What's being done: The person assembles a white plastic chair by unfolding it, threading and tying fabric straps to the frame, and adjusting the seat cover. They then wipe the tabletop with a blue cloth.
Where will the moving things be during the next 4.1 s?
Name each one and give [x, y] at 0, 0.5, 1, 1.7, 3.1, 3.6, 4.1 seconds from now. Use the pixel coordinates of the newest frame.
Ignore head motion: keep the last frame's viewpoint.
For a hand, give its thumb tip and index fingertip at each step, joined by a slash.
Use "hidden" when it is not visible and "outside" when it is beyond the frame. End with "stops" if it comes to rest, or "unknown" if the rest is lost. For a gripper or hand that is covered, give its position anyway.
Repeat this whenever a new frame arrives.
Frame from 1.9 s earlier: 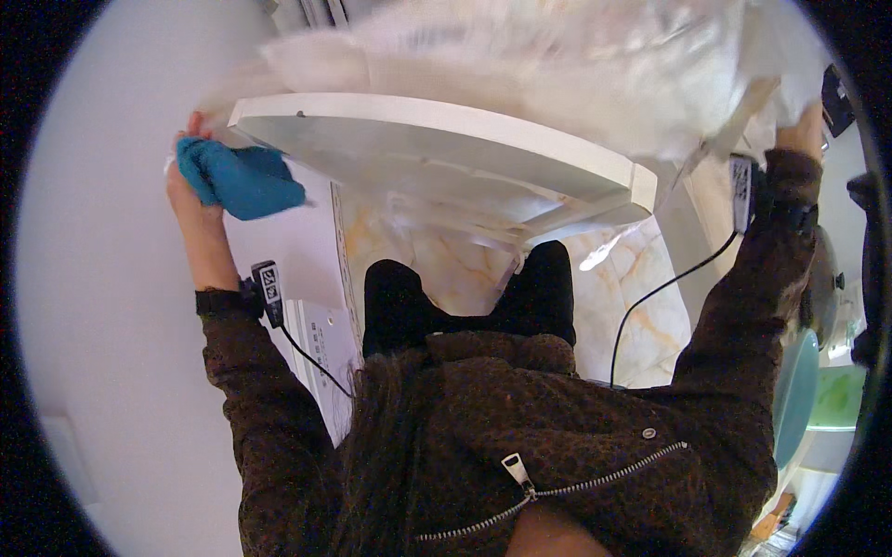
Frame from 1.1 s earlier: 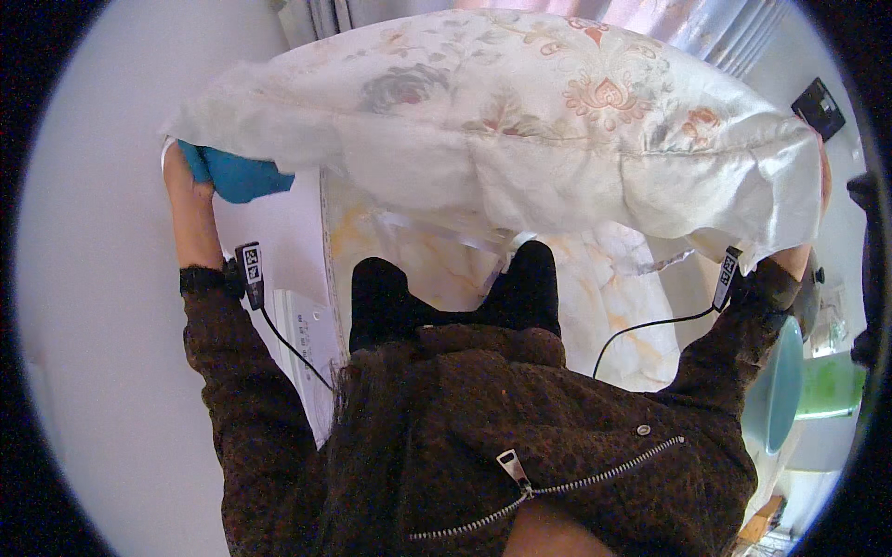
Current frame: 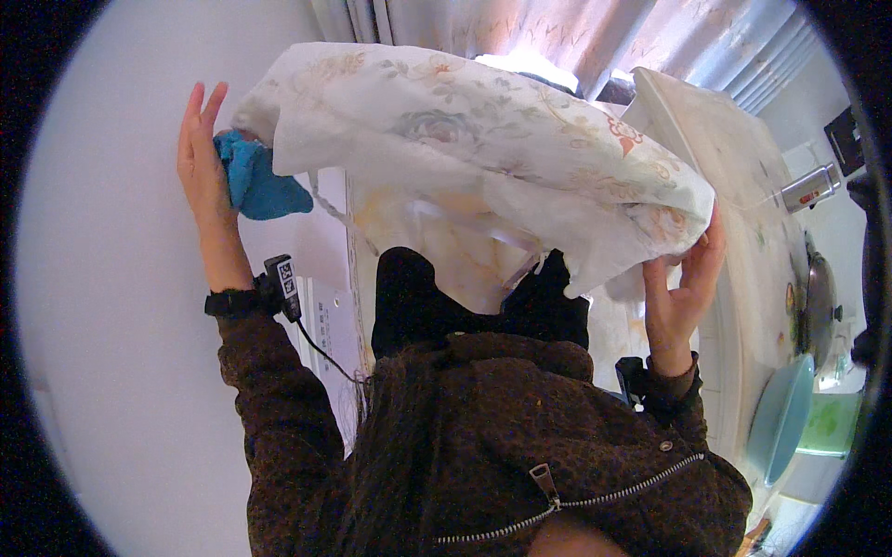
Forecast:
white floral chair cover with ties: [481, 146] [488, 156] [543, 125] [556, 109] [533, 141] [567, 152] [545, 145]
blue cleaning cloth: [259, 181] [283, 189] [353, 140] [401, 202] [353, 253] [412, 253] [409, 250]
left hand: [200, 113]/[204, 90] [280, 106]/[270, 80] [365, 66]/[331, 57] [393, 125]/[384, 117] [336, 192]/[338, 185] [413, 185]/[411, 169] [411, 177]/[413, 164]
right hand: [653, 250]/[709, 206] [612, 234]/[629, 210] [667, 162]/[687, 142] [640, 184]/[647, 176] [707, 194]/[713, 184] [632, 273]/[632, 269] [490, 192]/[485, 178]

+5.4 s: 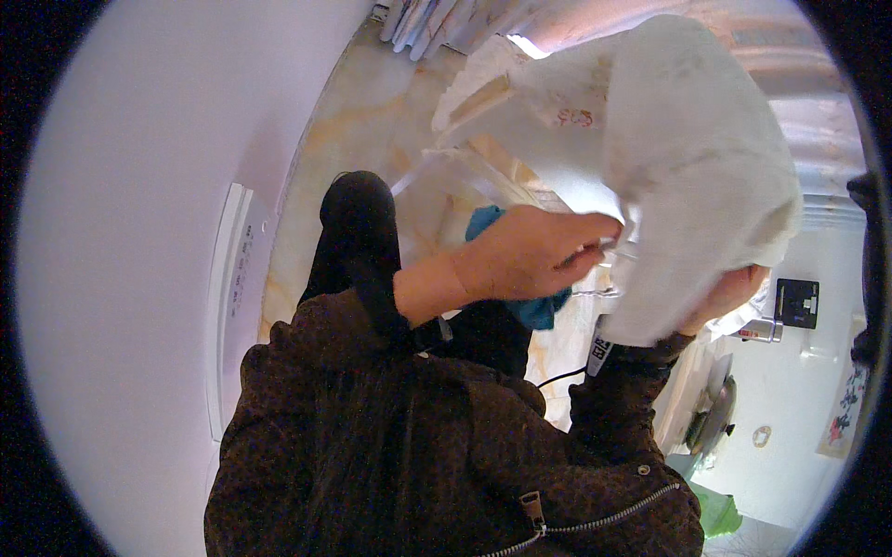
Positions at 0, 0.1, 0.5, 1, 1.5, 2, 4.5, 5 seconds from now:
white floral chair cover with ties: [669, 146] [694, 142] [704, 133] [690, 135] [660, 120] [639, 120] [499, 183] [549, 160]
blue cleaning cloth: [530, 302] [537, 324] [539, 267] [523, 320] [396, 198] [429, 198] [417, 317] [422, 320]
left hand: [587, 258]/[603, 232] [604, 283]/[620, 264] [632, 332]/[648, 314] [587, 297]/[592, 284] [440, 159]/[428, 120] [468, 175]/[456, 136] [454, 326]/[459, 317] [454, 317]/[457, 310]
right hand: [772, 244]/[753, 175] [763, 249]/[744, 182] [752, 261]/[731, 212] [783, 270]/[779, 233] [813, 340]/[818, 350] [833, 334]/[827, 344] unknown

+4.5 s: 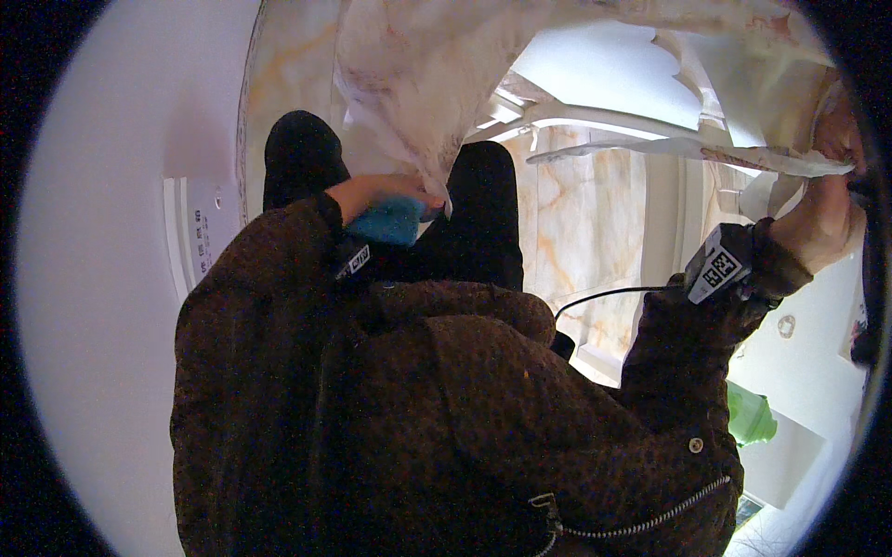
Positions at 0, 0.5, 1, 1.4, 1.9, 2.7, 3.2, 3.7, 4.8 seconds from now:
white floral chair cover with ties: [446, 56] [478, 4] outside outside outside hidden hidden outside outside
blue cleaning cloth: [387, 220] [396, 222] [289, 127] [152, 69] [171, 61] [160, 81] [181, 11] hidden hidden
left hand: [429, 221]/[435, 210] [429, 211]/[433, 202] [245, 41]/[261, 41] unknown

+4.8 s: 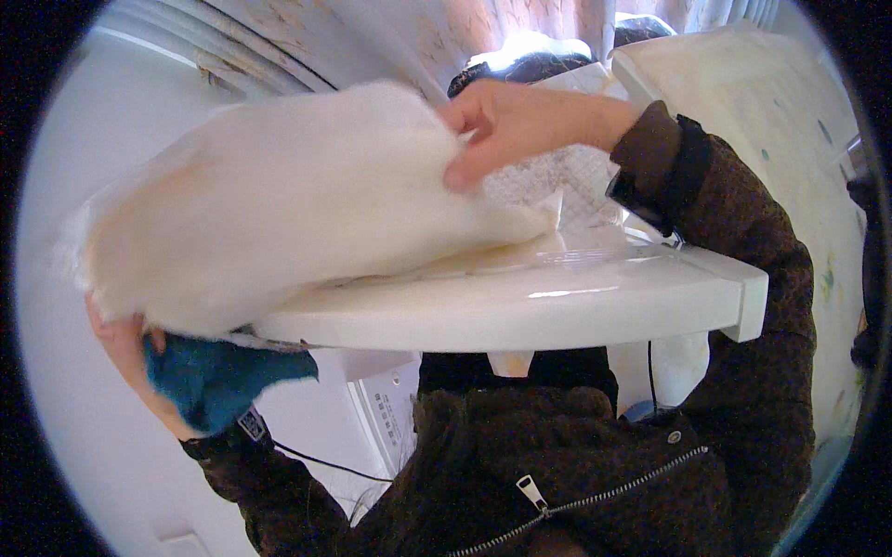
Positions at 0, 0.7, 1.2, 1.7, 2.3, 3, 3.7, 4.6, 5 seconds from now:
white floral chair cover with ties: [307, 202] [446, 99] [408, 187] [385, 199] [416, 211] [476, 282] [468, 282] [458, 217] [447, 209]
blue cleaning cloth: [220, 376] [271, 266] [311, 289] [298, 317] [302, 325] [331, 346] [334, 340] [363, 347] [369, 346]
left hand: [134, 287]/[128, 271] [235, 191]/[233, 166] [298, 202]/[310, 190] [270, 227]/[277, 210] [236, 270]/[243, 257] [264, 303]/[271, 284] [266, 297]/[273, 284] [302, 298]/[316, 302] [306, 291]/[305, 273]
right hand: [449, 181]/[450, 169] outside [623, 184]/[614, 166] [645, 211]/[630, 162] [756, 348]/[800, 320] [834, 290]/[865, 252] [756, 349]/[794, 328] [727, 328]/[736, 293] [722, 325]/[723, 298]

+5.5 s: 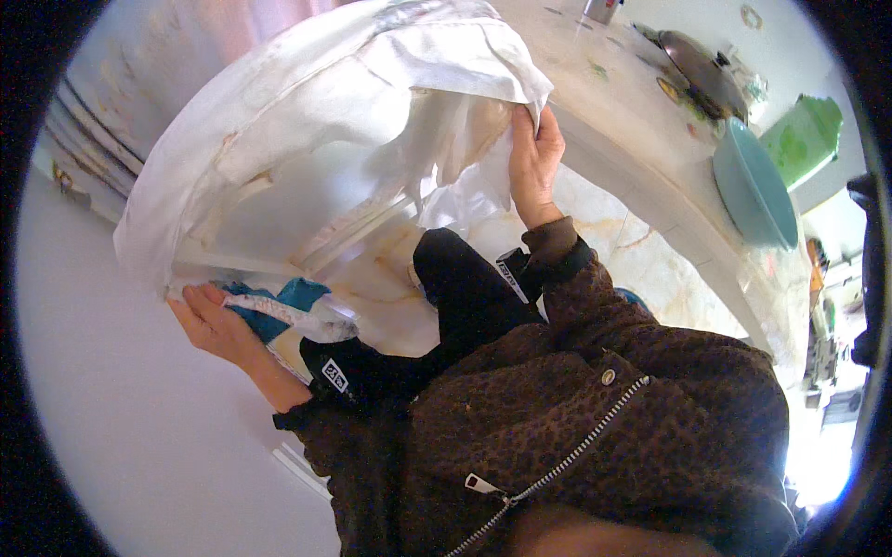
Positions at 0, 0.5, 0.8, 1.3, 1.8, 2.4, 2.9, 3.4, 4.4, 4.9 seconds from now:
white floral chair cover with ties: [300, 97] [313, 103] [309, 104] [278, 122] [298, 96] [260, 93] [259, 93] [298, 100] [394, 118] [403, 101]
blue cleaning cloth: [272, 308] [280, 315] [279, 317] [268, 316] [273, 309] [267, 310] [260, 312] [270, 292] [252, 322] [273, 330]
left hand: [187, 288]/[200, 288] [198, 288]/[192, 285] [196, 282]/[190, 281] [189, 287]/[183, 282] [188, 285]/[170, 277] [188, 282]/[157, 274] [190, 271]/[171, 260] [177, 241]/[178, 225] [183, 315]/[183, 303] [192, 302]/[205, 304]
right hand: [516, 109]/[513, 100] [506, 110]/[498, 104] [507, 125]/[496, 124] [460, 176]/[464, 162] [493, 143]/[493, 141] [440, 232]/[441, 228] [425, 199]/[428, 184] [455, 161]/[457, 151] outside outside

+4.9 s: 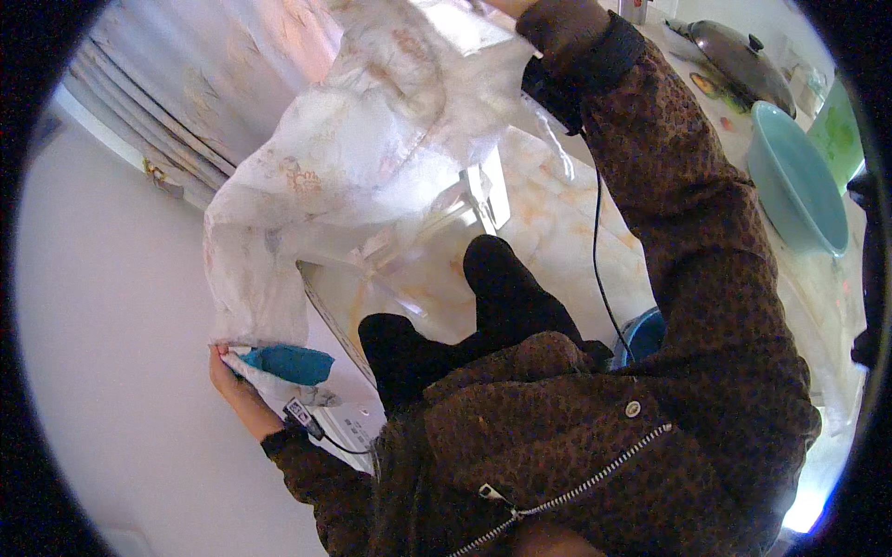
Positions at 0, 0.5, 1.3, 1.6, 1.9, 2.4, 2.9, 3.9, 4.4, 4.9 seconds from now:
white floral chair cover with ties: [355, 153] [330, 213] [328, 191] [357, 168] [374, 173] [368, 187] [326, 167] [234, 191] [301, 132] [477, 192]
blue cleaning cloth: [286, 365] [259, 356] [253, 357] [223, 348] [272, 367] [284, 362] [257, 346] [219, 320] [282, 414] [274, 293]
left hand: [213, 343]/[224, 344] [179, 324]/[180, 310] [162, 326]/[161, 309] [157, 326]/[152, 313] [199, 314]/[197, 306] [210, 327]/[212, 318] [179, 316]/[188, 313] [133, 289]/[118, 273] [236, 354]/[225, 349] [215, 204]/[209, 185]
right hand: outside [336, 311]/[319, 306] outside outside outside [568, 33]/[557, 32] [536, 127]/[527, 120] outside [579, 125]/[569, 116] [555, 112]/[540, 109]

